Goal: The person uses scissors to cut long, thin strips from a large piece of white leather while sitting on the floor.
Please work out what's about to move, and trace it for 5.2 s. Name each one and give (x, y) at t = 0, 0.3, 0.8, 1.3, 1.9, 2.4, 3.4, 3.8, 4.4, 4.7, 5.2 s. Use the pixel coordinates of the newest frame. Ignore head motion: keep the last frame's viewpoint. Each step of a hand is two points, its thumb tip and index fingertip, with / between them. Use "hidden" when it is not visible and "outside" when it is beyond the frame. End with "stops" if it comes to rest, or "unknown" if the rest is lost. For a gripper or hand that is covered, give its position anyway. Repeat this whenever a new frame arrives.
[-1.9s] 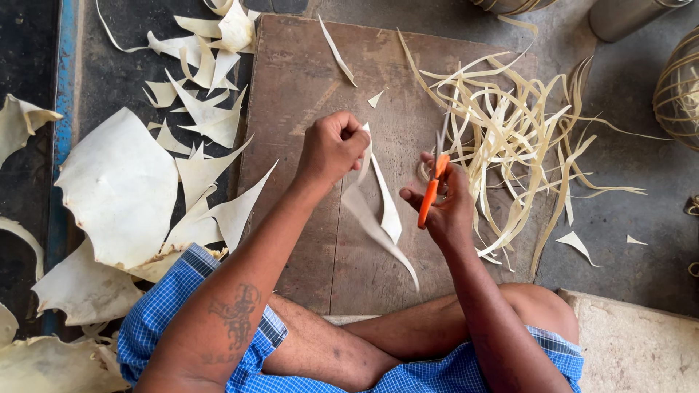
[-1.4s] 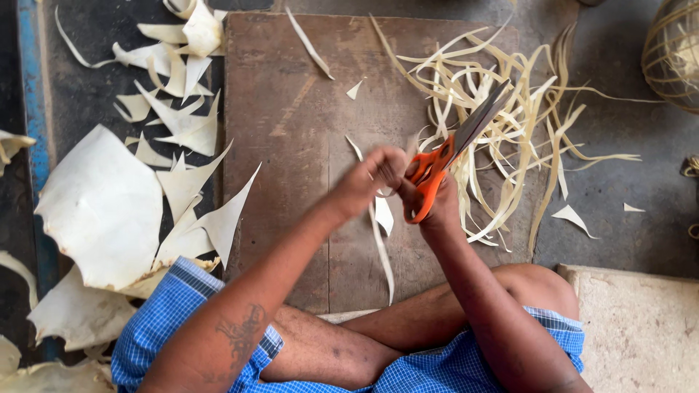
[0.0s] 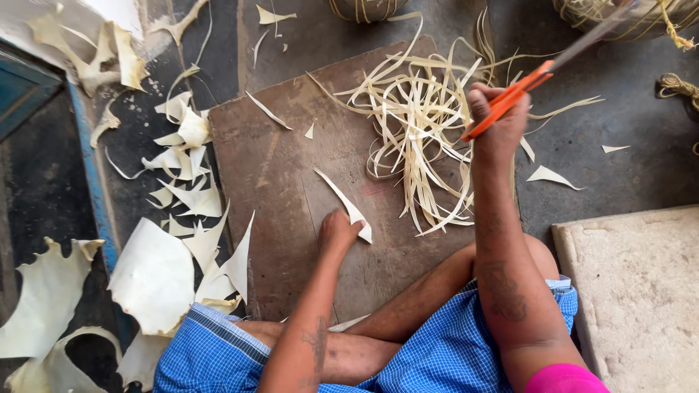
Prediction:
orange-handled scissors: (533, 81) (425, 132) (351, 182) (355, 166) (328, 199) (313, 210) (319, 213) stops
narrow tapered leather piece: (349, 209) (326, 189) (314, 167) (313, 165) (251, 138) (261, 144) (264, 153) (272, 154) (271, 159) (273, 171) (278, 177)
left hand: (362, 222)/(345, 220) (335, 203)/(325, 206) (319, 181)/(315, 185) (316, 190)/(312, 193) (271, 164)/(269, 164) (275, 168)/(274, 169) (274, 169)/(272, 171) (286, 172)/(283, 174) (286, 173)/(284, 175) (276, 171)/(275, 173) (274, 171)/(275, 173)
right hand: (472, 94)/(492, 92) (392, 151)/(401, 140) (330, 206)/(342, 191) (327, 196)/(344, 189) (316, 227)/(330, 223) (304, 237)/(323, 237) (322, 244)/(330, 240) stops

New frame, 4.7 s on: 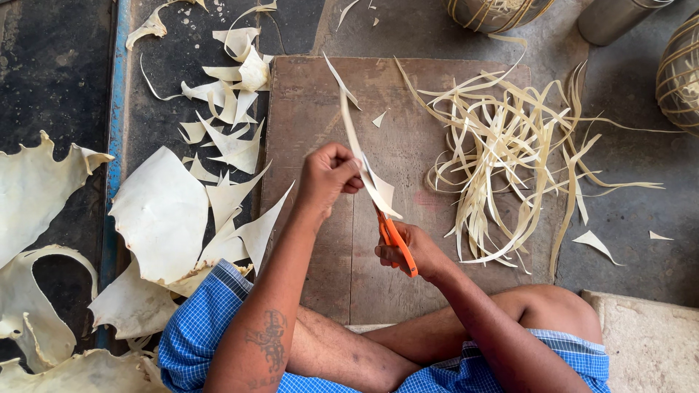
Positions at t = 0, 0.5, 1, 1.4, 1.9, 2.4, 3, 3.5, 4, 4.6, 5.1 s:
orange-handled scissors: (384, 219) (385, 220) (388, 219) (387, 215) (408, 203) (446, 170) (379, 211) stops
narrow tapered leather piece: (362, 162) (362, 170) (368, 177) (380, 187) (375, 179) (404, 172) (314, 126) (312, 127) (315, 126) (315, 126) (323, 128)
left hand: (358, 161)/(356, 162) (354, 159)/(354, 162) (361, 162)/(360, 165) (370, 166)/(368, 170) (370, 182)/(366, 185) (406, 220)/(399, 221) (347, 156)/(343, 156) (346, 156)/(342, 156) (349, 160)/(345, 160) (347, 160)/(345, 161) (352, 162)/(351, 165)
right hand: (377, 250)/(383, 248) (378, 249)/(385, 248) (380, 247)/(386, 242) (379, 241)/(385, 241) (380, 223)/(398, 214) (408, 198)/(419, 195) (367, 245)/(379, 241) (366, 251)/(380, 245) (366, 251)/(381, 244) (373, 248)/(384, 248) (375, 248)/(384, 247)

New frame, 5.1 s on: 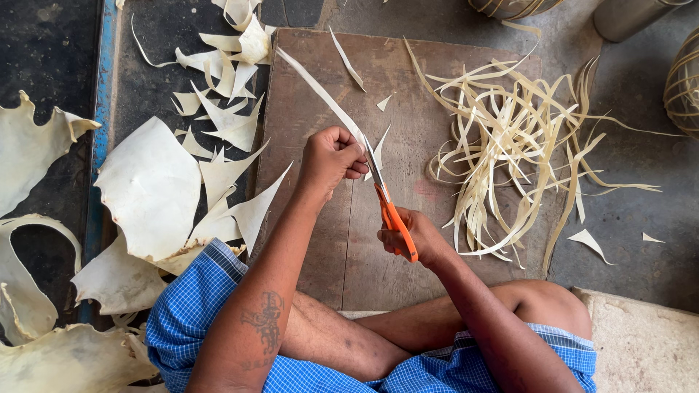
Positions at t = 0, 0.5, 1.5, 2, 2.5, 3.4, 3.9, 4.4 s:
orange-handled scissors: (383, 200) (383, 200) (385, 202) (389, 198) (421, 176) (371, 214) (355, 238) (352, 237)
narrow tapered leather piece: (333, 106) (340, 115) (355, 127) (366, 140) (384, 162) (359, 165) hidden hidden
slender pointed leather sliver: (347, 61) (347, 61) (347, 61) (347, 61) (347, 61) (347, 61) (347, 61) outside
left hand: (360, 144)/(359, 147) (360, 146)/(359, 153) (365, 148)/(363, 154) (368, 150)/(366, 154) (384, 162)/(383, 168) (361, 130)/(360, 129) (417, 166)/(405, 119) (294, 44)/(270, 18)
right hand: (377, 234)/(386, 233) (377, 236)/(385, 234) (377, 234)/(384, 233) (377, 229)/(385, 229) (386, 212)/(395, 203) (373, 237)/(386, 231) (364, 251)/(378, 242) (369, 254)/(381, 242)

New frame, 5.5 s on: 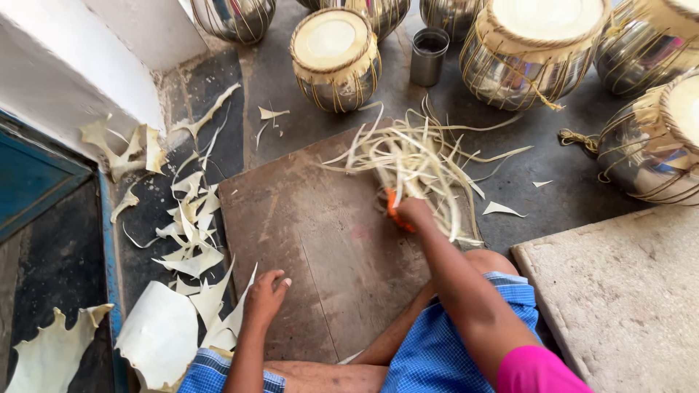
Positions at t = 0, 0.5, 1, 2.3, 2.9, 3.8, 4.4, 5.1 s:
orange-handled scissors: (391, 199) (455, 196) (334, 179) (378, 206) (363, 199) (343, 203) (378, 182) (376, 197)
large white leather sheet: (159, 333) (159, 333) (159, 333) (172, 310) (77, 196) (298, 215) (313, 205) (326, 186)
tangled bunch of leather strips: (415, 169) (455, 165) (456, 159) stops
left hand: (287, 281)/(280, 273) (297, 273)/(291, 266) (298, 265)/(295, 259) (160, 329)/(130, 339) (110, 259)/(109, 254) (279, 235)/(271, 230) (273, 227)/(280, 207) (317, 254)/(311, 249)
right hand: (397, 212)/(403, 217) (448, 218)/(475, 221) (326, 192)/(345, 203) (374, 228)/(388, 227) (357, 218)/(363, 219) (329, 235)/(333, 214) (367, 220)/(365, 211) (352, 210)/(358, 205)

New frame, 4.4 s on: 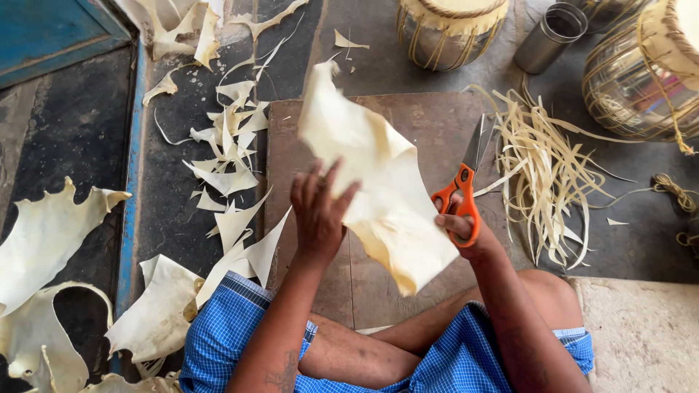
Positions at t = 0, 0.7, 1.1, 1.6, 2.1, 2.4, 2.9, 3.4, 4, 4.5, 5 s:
orange-handled scissors: (465, 179) (456, 196) (452, 183) (485, 174) (484, 170) (497, 176) (505, 178) (526, 179) (463, 182) (457, 186) (431, 195)
large white leather sheet: (377, 180) (393, 161) (412, 164) (405, 207) (405, 175) (406, 169) (417, 169) (422, 201) (391, 197) (376, 190) (359, 183)
left hand: (339, 198)/(356, 178) (375, 240)/(358, 226) (375, 255)/(376, 247) (367, 276)/(382, 260) (357, 238)/(358, 218) (323, 212)/(334, 200) (333, 219)/(341, 208) (362, 271)/(392, 232) (370, 228)/(370, 199) (318, 217)/(320, 203) (395, 259)/(385, 194)
right hand: (438, 218)/(436, 206) (423, 201)/(432, 197) (418, 204)/(427, 198) (449, 186)/(458, 183) (446, 182)/(453, 179) (463, 184)/(459, 182) (469, 182)/(468, 178) (488, 180)/(489, 180) (433, 197)/(436, 194) (423, 204)/(424, 196) (397, 215)/(398, 205)

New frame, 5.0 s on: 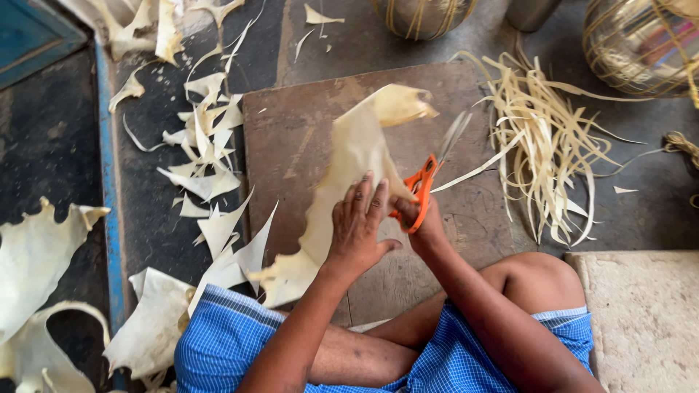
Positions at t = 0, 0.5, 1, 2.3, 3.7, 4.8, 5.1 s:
orange-handled scissors: (428, 175) (408, 180) (422, 171) (435, 178) (445, 163) (414, 178) (353, 264)
large white leather sheet: (352, 169) (366, 187) (378, 199) (380, 204) (297, 180) (304, 155) (238, 159)
left hand: (395, 246)/(378, 180) (363, 197)/(364, 180) (364, 207)/(376, 205) (397, 237)/(384, 192) (267, 179)/(273, 159) (296, 178)/(301, 167) (249, 175)/(253, 161)
right hand: (394, 199)/(395, 188) (378, 217)/(379, 195) (389, 202)/(395, 196) (395, 205)/(402, 186) (414, 199)/(422, 187) (392, 206)/(396, 202) (348, 292)/(351, 280)

